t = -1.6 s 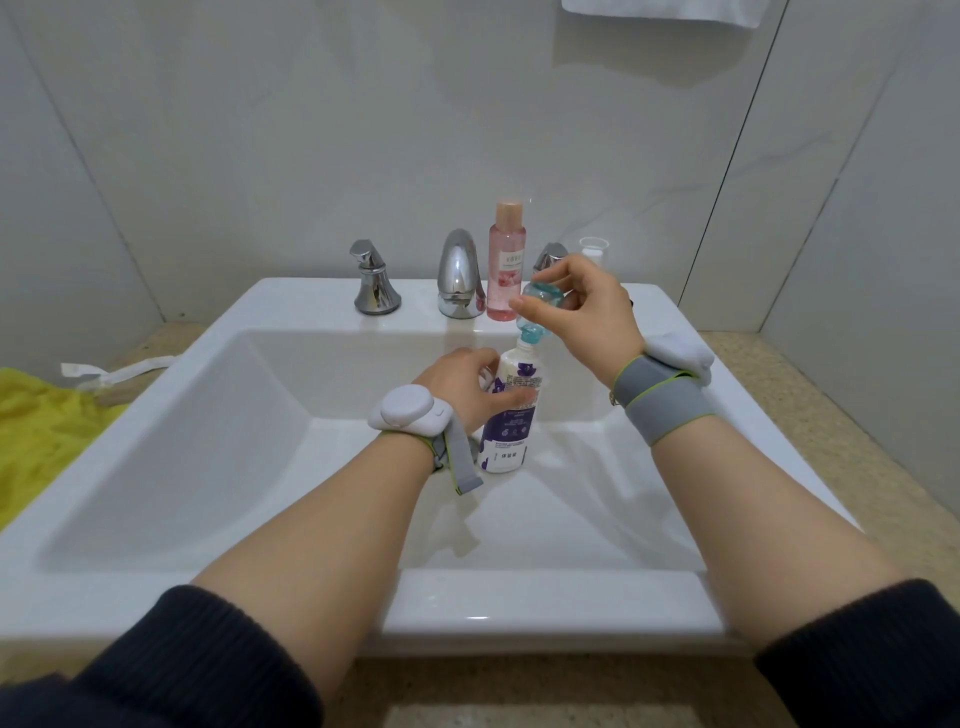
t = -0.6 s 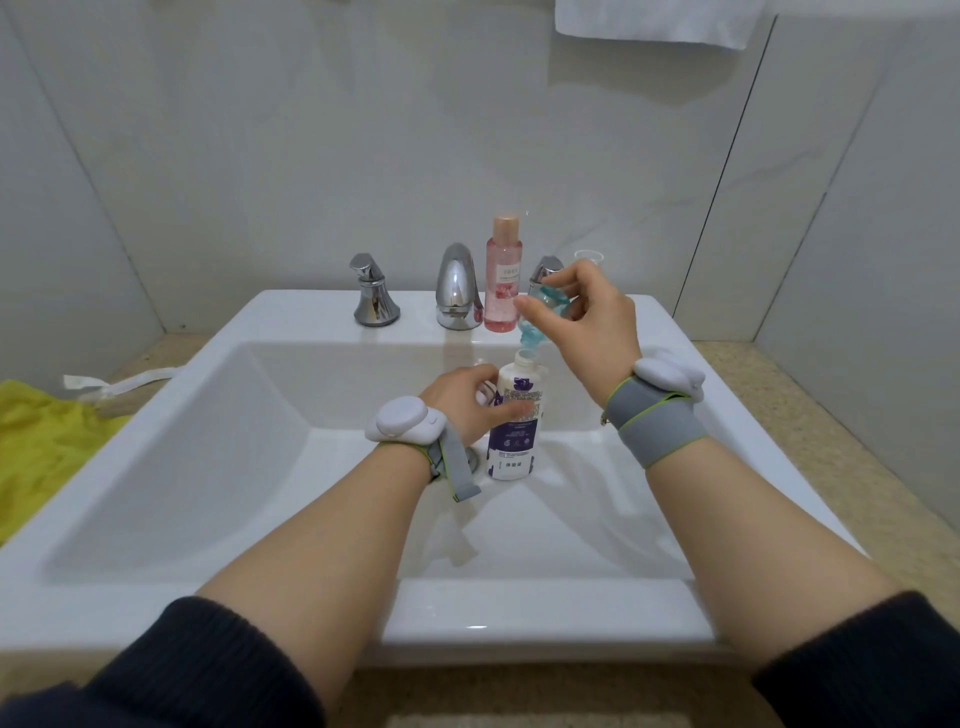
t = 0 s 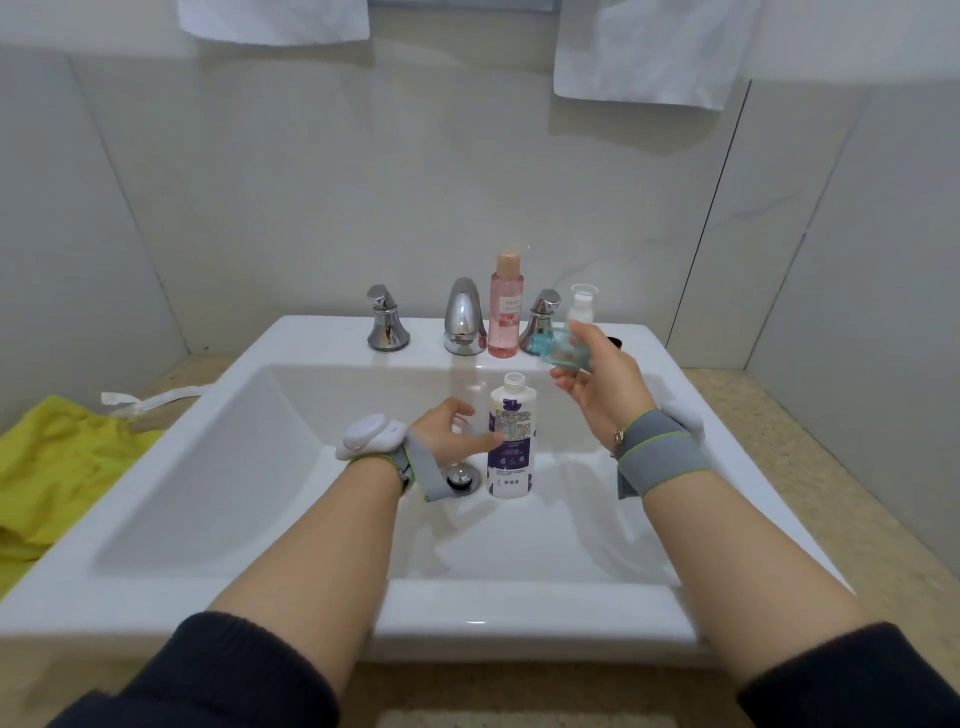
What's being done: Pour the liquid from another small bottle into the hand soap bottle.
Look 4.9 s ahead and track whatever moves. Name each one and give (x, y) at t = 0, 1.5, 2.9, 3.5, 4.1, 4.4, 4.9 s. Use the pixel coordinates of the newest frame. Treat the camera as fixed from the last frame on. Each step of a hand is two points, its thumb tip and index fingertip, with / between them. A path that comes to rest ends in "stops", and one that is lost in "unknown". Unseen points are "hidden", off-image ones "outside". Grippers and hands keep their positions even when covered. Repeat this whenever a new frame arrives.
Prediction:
small clear blue bottle: (566, 351) (490, 398) (506, 390) (500, 394) (508, 391) (458, 370) (424, 324)
white pump top with clear cover: (461, 423) (444, 392) (457, 384) (451, 393) (462, 387) (418, 346) (420, 282)
left hand: (497, 431)/(475, 411) (448, 370)/(447, 368) (453, 393)/(450, 356) (429, 362)/(427, 362) (450, 374)/(455, 372) (407, 338)/(408, 321) (429, 270)/(422, 253)
right hand: (567, 326)/(562, 335) (477, 404)/(492, 381) (501, 377)/(503, 372) (492, 384)/(496, 375) (505, 366)/(501, 375) (478, 365)/(479, 366) (513, 381)/(502, 362)

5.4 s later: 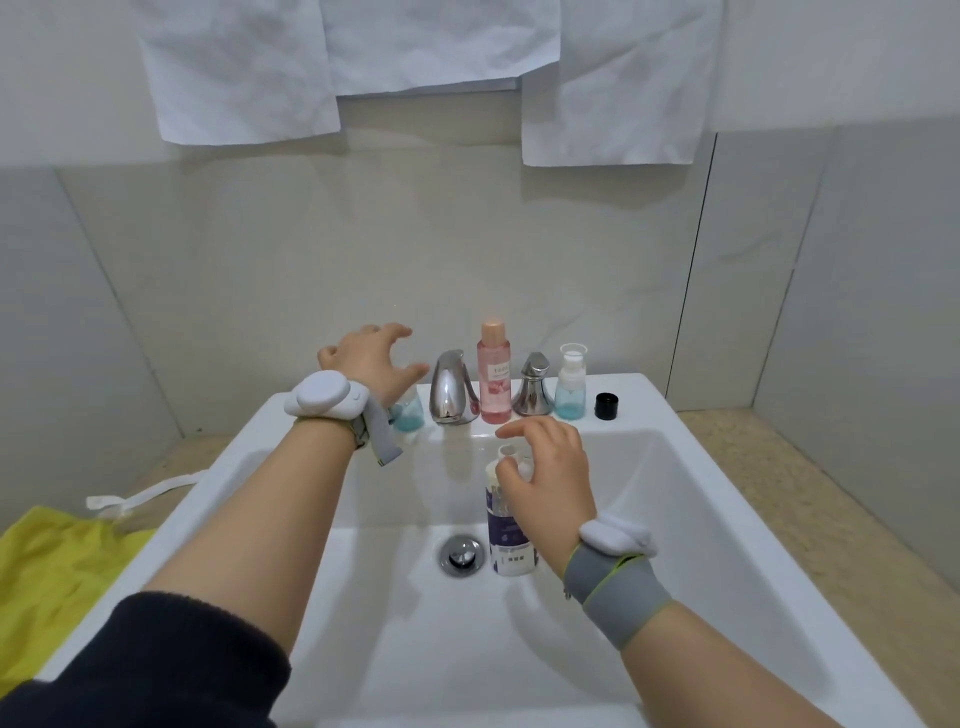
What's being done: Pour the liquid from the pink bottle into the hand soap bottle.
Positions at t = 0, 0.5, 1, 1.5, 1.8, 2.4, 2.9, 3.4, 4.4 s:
pink bottle: (495, 380) (495, 380) (499, 353) (511, 403) (481, 445) (468, 463) (449, 495) (476, 484) (480, 520)
peach bottle cap: (492, 330) (493, 314) (493, 298) (507, 333) (477, 373) (453, 396) (474, 434) (507, 464) (517, 455)
left hand: (417, 356)/(408, 330) (514, 339)/(510, 313) (492, 300)/(493, 289) (511, 326)/(518, 316) (480, 372)/(493, 355) (483, 466)/(476, 427) (479, 489)/(477, 449) (494, 495)/(491, 443) (516, 503)/(516, 490)
right hand: (506, 457)/(494, 436) (555, 478)/(552, 477) (553, 451)/(556, 430) (527, 429)/(526, 404) (472, 496)/(484, 467) (465, 515)/(461, 484) (537, 455)/(519, 454) (502, 448)/(512, 459) (509, 442)/(523, 460)

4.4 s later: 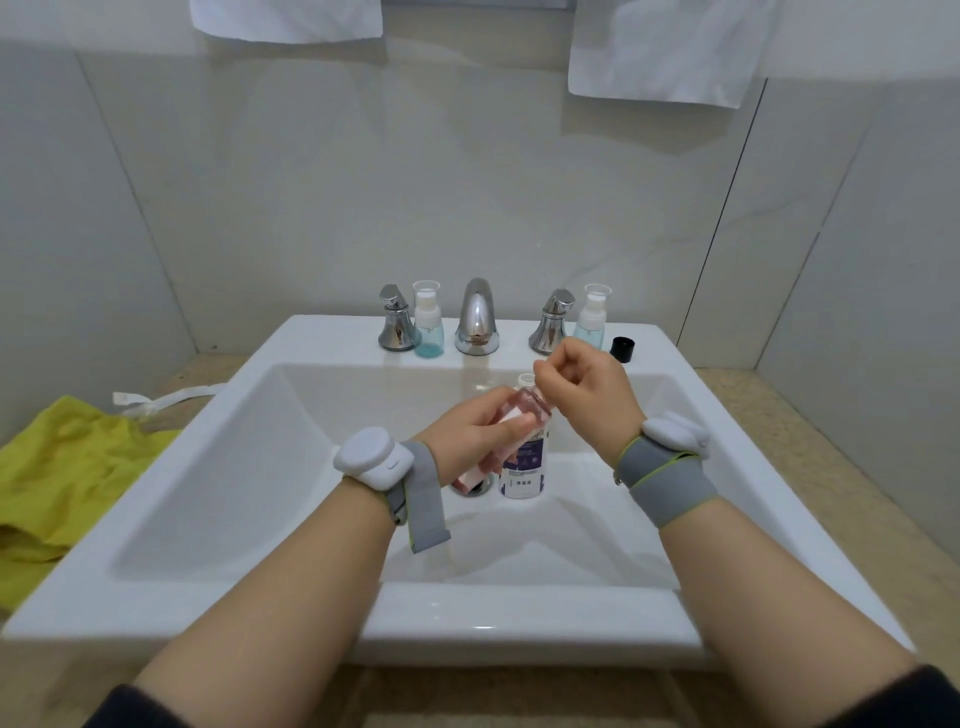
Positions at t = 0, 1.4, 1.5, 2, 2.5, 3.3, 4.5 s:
pink bottle: (502, 435) (492, 429) (490, 427) (477, 401) (477, 390) (475, 372) (471, 372)
peach bottle cap: (545, 375) (532, 389) (555, 359) (580, 354) (567, 349) stops
left hand: (544, 416)/(537, 412) (521, 432)/(512, 409) (517, 426)/(508, 405) (501, 395)/(483, 377) (500, 390)/(484, 372) (500, 386)/(493, 350) (499, 390)/(498, 347)
right hand: (535, 367)/(548, 382) (523, 377)/(532, 385) (541, 357)/(545, 356) (574, 351)/(585, 341) (565, 340)/(584, 335) (505, 432)/(516, 410) (503, 435)/(514, 412)

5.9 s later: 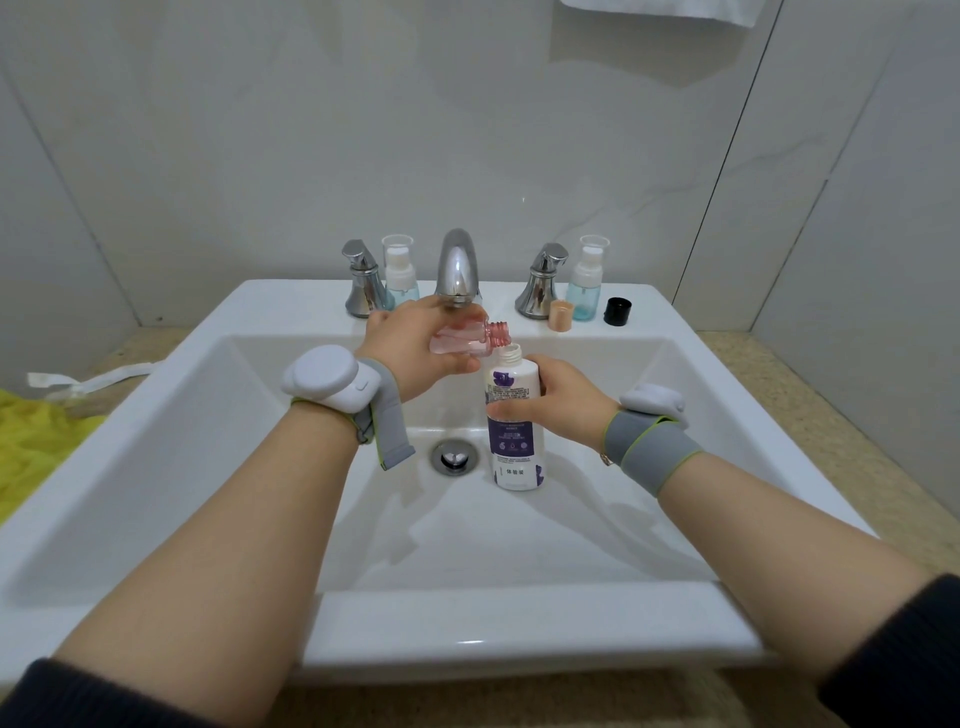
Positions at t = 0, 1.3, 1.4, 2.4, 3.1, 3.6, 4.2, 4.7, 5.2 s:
pink bottle: (450, 338) (448, 337) (448, 337) (447, 337) (446, 339) (446, 338) (485, 371) (533, 332) (530, 339)
white and purple hand soap bottle: (513, 420) (513, 421) (513, 421) (513, 421) (512, 421) (512, 421) (562, 408) (604, 416) (597, 419)
left hand: (483, 353)/(483, 305) (478, 352)/(483, 305) (477, 352)/(483, 307) (474, 352)/(482, 307) (473, 354)/(483, 308) (472, 354)/(484, 309) (522, 368)/(504, 335) (561, 347)/(551, 316) (552, 354)/(552, 303)
right hand: (489, 409)/(502, 385) (487, 409)/(499, 383) (487, 408)/(499, 382) (488, 409)/(500, 383) (488, 411)/(500, 385) (488, 411)/(498, 384) (530, 392)/(545, 367) (568, 394)/(591, 381) (559, 399)/(582, 385)

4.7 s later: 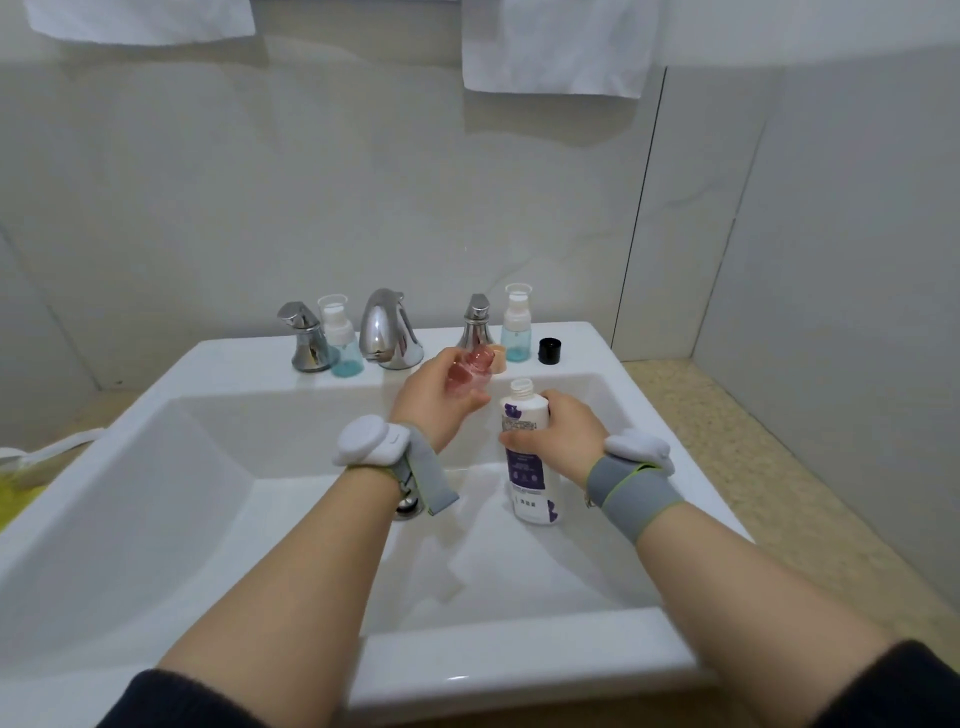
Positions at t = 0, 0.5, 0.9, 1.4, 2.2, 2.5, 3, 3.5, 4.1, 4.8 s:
left hand: (488, 390)/(478, 362) (481, 397)/(481, 349) (476, 392)/(482, 349) (474, 393)/(488, 351) stops

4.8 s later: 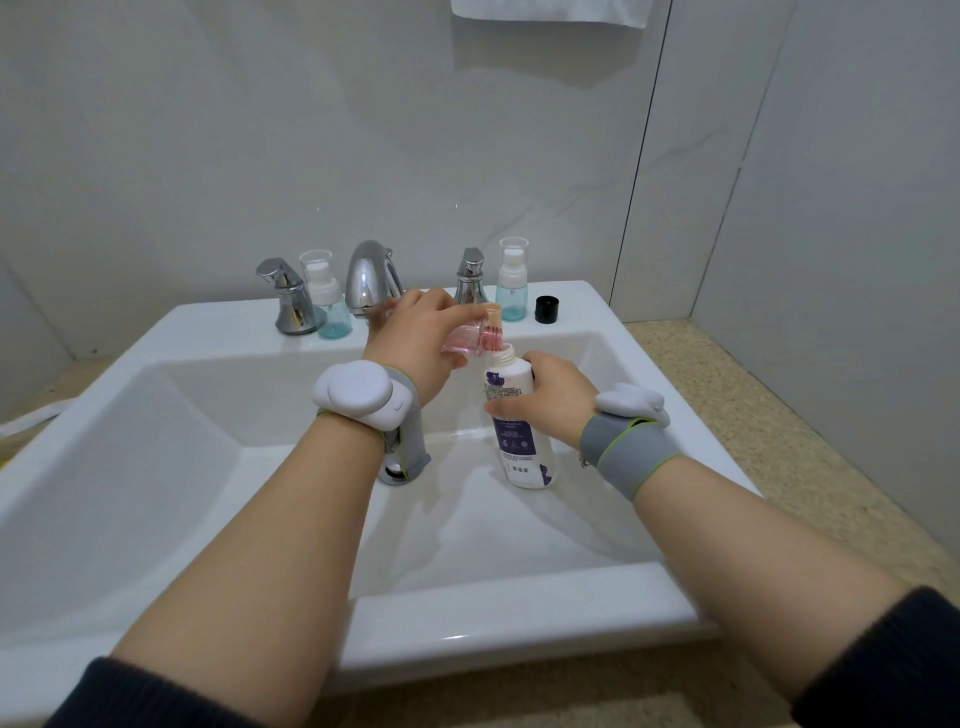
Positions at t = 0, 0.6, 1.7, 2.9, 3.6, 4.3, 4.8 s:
white and purple hand soap bottle: (518, 419) (516, 419) (530, 403) (514, 421) stops
left hand: (463, 349)/(482, 303) (462, 349)/(483, 301) (487, 323)/(466, 308) (464, 352)/(483, 315) (459, 350)/(488, 318) stops
right hand: (485, 403)/(507, 386) (484, 404)/(504, 384) (501, 382)/(522, 362) (484, 400)/(512, 379) stops

